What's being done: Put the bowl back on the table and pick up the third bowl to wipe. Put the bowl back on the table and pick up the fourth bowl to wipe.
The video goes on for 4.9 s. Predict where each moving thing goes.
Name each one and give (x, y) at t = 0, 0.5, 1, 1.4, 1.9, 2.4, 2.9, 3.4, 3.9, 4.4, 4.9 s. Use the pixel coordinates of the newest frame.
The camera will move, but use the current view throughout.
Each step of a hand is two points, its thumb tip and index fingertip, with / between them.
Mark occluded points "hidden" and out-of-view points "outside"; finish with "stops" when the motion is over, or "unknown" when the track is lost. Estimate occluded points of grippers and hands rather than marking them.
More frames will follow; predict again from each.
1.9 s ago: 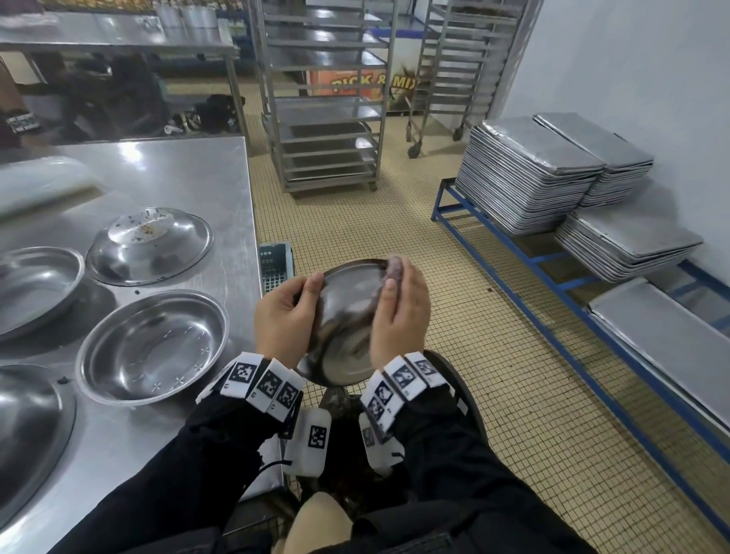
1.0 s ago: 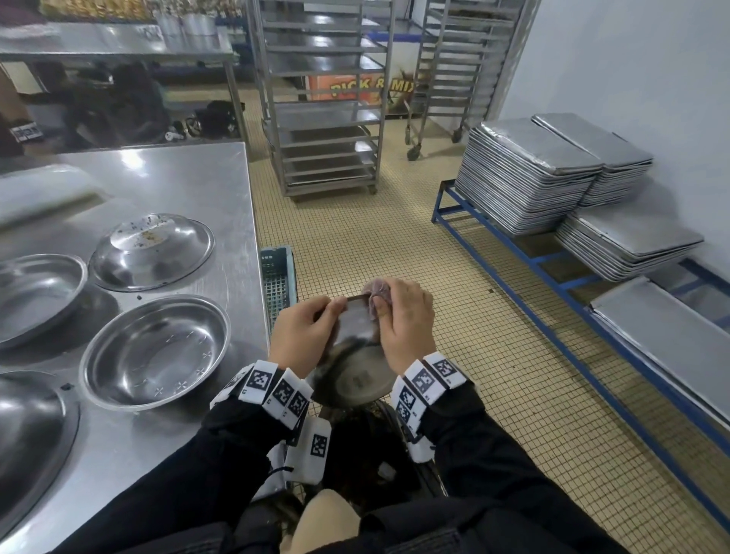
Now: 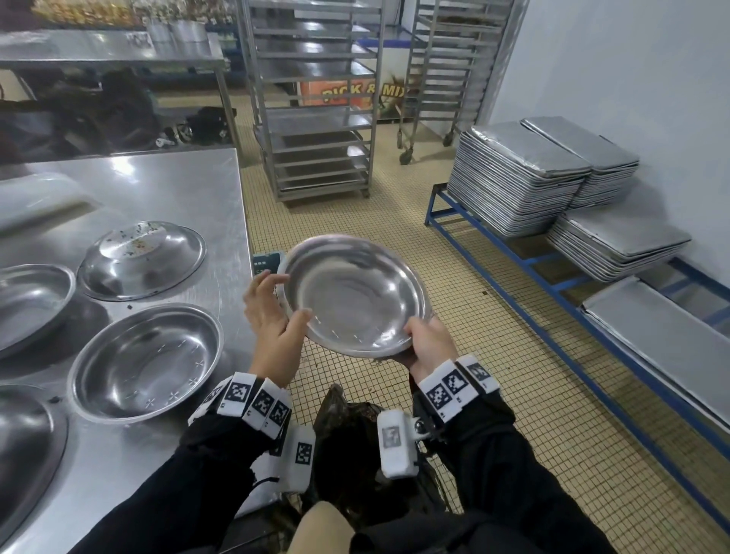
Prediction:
steel bowl with embossed pattern: (354, 295) (340, 294) (331, 350) (344, 342) (333, 293) (189, 288) outside outside outside outside outside
small grey wiping cloth: (405, 358) (398, 369) (371, 301) (353, 313) (342, 356) (268, 353) outside outside outside outside outside
left hand: (311, 315)/(301, 284) (295, 313)/(289, 283) (289, 311)/(295, 304) (302, 310)/(309, 297) (284, 293)/(285, 278) (138, 307)/(103, 299) outside outside outside outside outside
right hand: (402, 330)/(399, 314) (409, 321)/(395, 331) (385, 314)/(382, 306) (369, 335)/(365, 320) (366, 349)/(359, 355) (256, 322)/(285, 285) outside outside outside outside outside

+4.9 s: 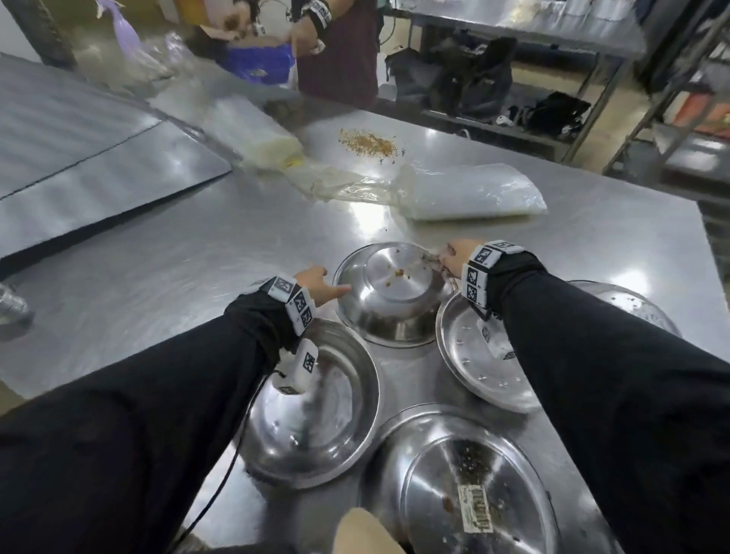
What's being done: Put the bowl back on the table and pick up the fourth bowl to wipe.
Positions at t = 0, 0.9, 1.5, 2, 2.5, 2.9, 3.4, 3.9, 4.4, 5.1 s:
steel bowl with round sticker: (394, 292) (382, 277) (366, 238) (583, 331) outside outside outside outside outside outside
small grey wiping cloth: (436, 262) (426, 249) (430, 202) outside outside outside outside outside outside outside
left hand: (352, 287)/(325, 273) (351, 252)/(342, 266) (314, 208)/(315, 223) (528, 271)/(516, 291) outside outside outside outside outside outside
right hand: (431, 257)/(444, 267) (430, 254)/(428, 253) (433, 216)/(436, 198) outside outside outside outside outside outside outside

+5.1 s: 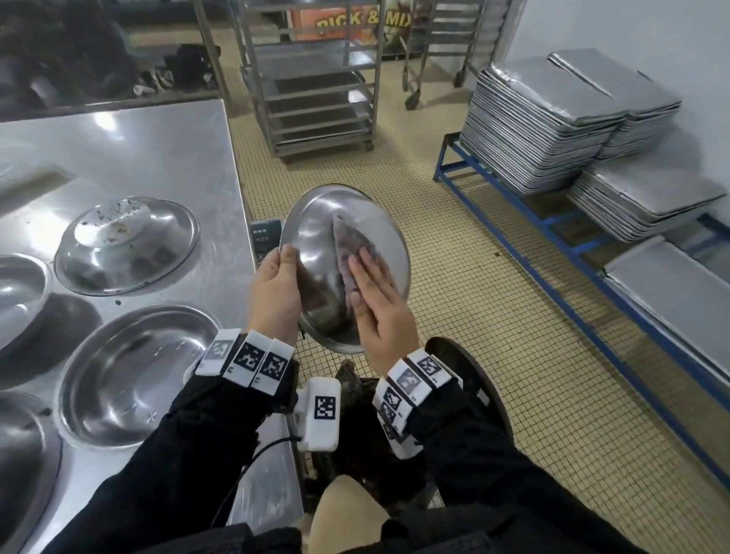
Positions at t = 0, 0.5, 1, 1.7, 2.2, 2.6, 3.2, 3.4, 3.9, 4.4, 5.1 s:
steel bowl with round sticker: (343, 266) (328, 260) (345, 261) (353, 309) (359, 299) (371, 304) (376, 334) (366, 321) (372, 304) (383, 297) (382, 333)
small grey wiping cloth: (350, 248) (396, 252) (408, 213) (389, 230) (385, 228) (446, 271) (410, 270) (394, 257) (437, 276) (439, 246) (425, 268)
left hand: (291, 246)/(309, 255) (266, 237)/(287, 242) (279, 234)/(303, 239) (314, 256)/(324, 282) (322, 249)/(331, 279) (304, 257)/(316, 288) (357, 277)/(355, 295) (346, 269)/(346, 292) (329, 252)/(335, 284) (349, 245)/(341, 286) (357, 278)/(359, 272)
right hand: (357, 292)/(359, 255) (380, 290)/(395, 251) (403, 234)/(413, 209) (394, 252)/(393, 241) (380, 256)/(387, 228) (449, 271)/(439, 269) (406, 269)/(402, 269) (393, 275)/(394, 258) (439, 278)/(439, 273) (441, 256)/(447, 239) (420, 269)/(423, 275)

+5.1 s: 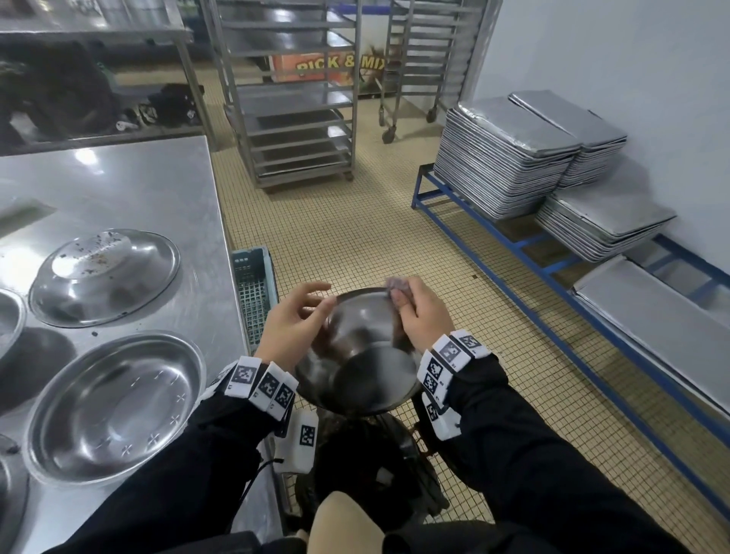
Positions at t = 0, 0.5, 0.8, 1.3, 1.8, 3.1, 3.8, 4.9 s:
steel bowl with round sticker: (359, 352) (356, 338) (365, 325) (361, 314) (362, 319) (355, 309) (364, 316) (375, 319)
small grey wiping cloth: (398, 288) (374, 269) (416, 268) (377, 250) (442, 301) (396, 253) (439, 302) (440, 291)
left hand: (334, 299)/(336, 294) (337, 280)/(338, 306) (326, 271)/(331, 302) (334, 264)/(336, 294) (297, 280)/(309, 288) (320, 266)/(332, 285) (301, 273)/(316, 287) (332, 270)/(340, 297)
right hand: (393, 289)/(397, 295) (370, 293)/(377, 269) (419, 290)/(416, 284) (371, 274)/(381, 246) (442, 293)/(435, 297) (398, 277)/(399, 257) (441, 296)/(433, 297) (443, 297)/(441, 290)

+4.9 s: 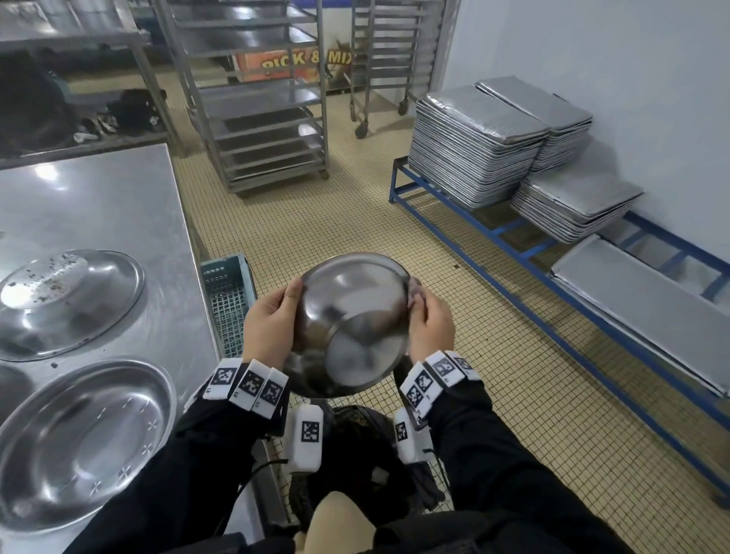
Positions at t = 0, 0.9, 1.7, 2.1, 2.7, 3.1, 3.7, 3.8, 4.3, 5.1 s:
steel bowl with round sticker: (349, 324) (363, 319) (326, 296) (312, 329) (286, 339) (285, 310) (265, 274) (261, 276) (256, 289) (293, 284)
small grey wiping cloth: (414, 290) (409, 363) (409, 366) (370, 299) (311, 394) (302, 286) (261, 342) (262, 337) (294, 327) (391, 296)
left hand: (298, 278)/(310, 305) (309, 292)/(304, 323) (297, 346)/(295, 333) (257, 350)/(254, 337) (218, 346)/(224, 347) (211, 334)/(219, 322) (200, 318)/(206, 313) (192, 314)/(197, 314) (190, 323)/(200, 316) (275, 355)/(266, 343)
right hand: (417, 296)/(416, 288) (409, 310)/(404, 319) (413, 323)/(397, 327) (373, 308)/(364, 284) (330, 393)/(312, 390) (326, 314)/(319, 313) (265, 373)/(257, 340) (272, 380)/(259, 341) (302, 354)/(297, 318) (374, 292)/(377, 298)

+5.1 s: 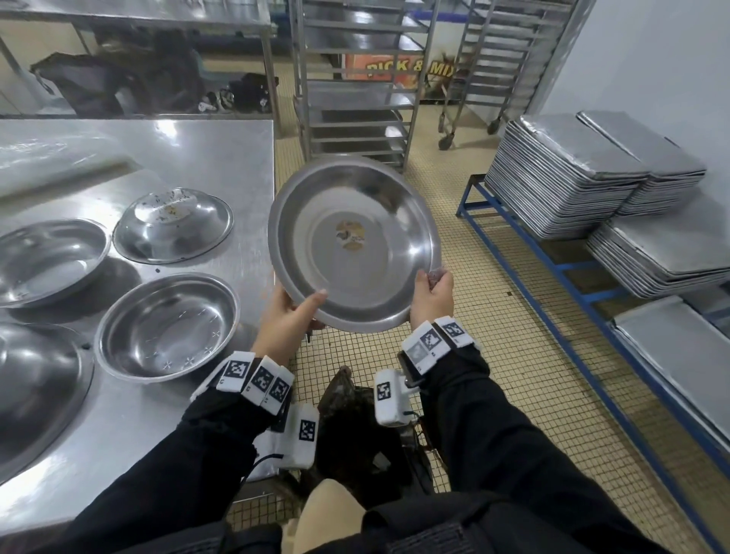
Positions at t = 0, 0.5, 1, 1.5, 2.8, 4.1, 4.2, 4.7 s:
steel bowl with round sticker: (355, 243) (319, 250) (326, 246) (337, 249) (317, 265) (338, 290) (338, 270) (303, 250)
small grey wiping cloth: (435, 278) (385, 265) (346, 279) (416, 220) (298, 309) (425, 272) (428, 274) (391, 278)
left hand: (327, 293)/(322, 282) (279, 281)/(282, 269) (278, 263)/(281, 254) (288, 264)/(297, 262) (276, 278)/(277, 272) (277, 276)/(279, 269) (287, 280)/(272, 256) (266, 289)/(270, 275)
right hand: (420, 270)/(422, 277) (382, 282)/(385, 262) (338, 315)/(331, 292) (402, 258)/(420, 229) (313, 330)/(307, 304) (410, 275)/(414, 279) (411, 272)/(415, 278) (381, 287)/(381, 279)

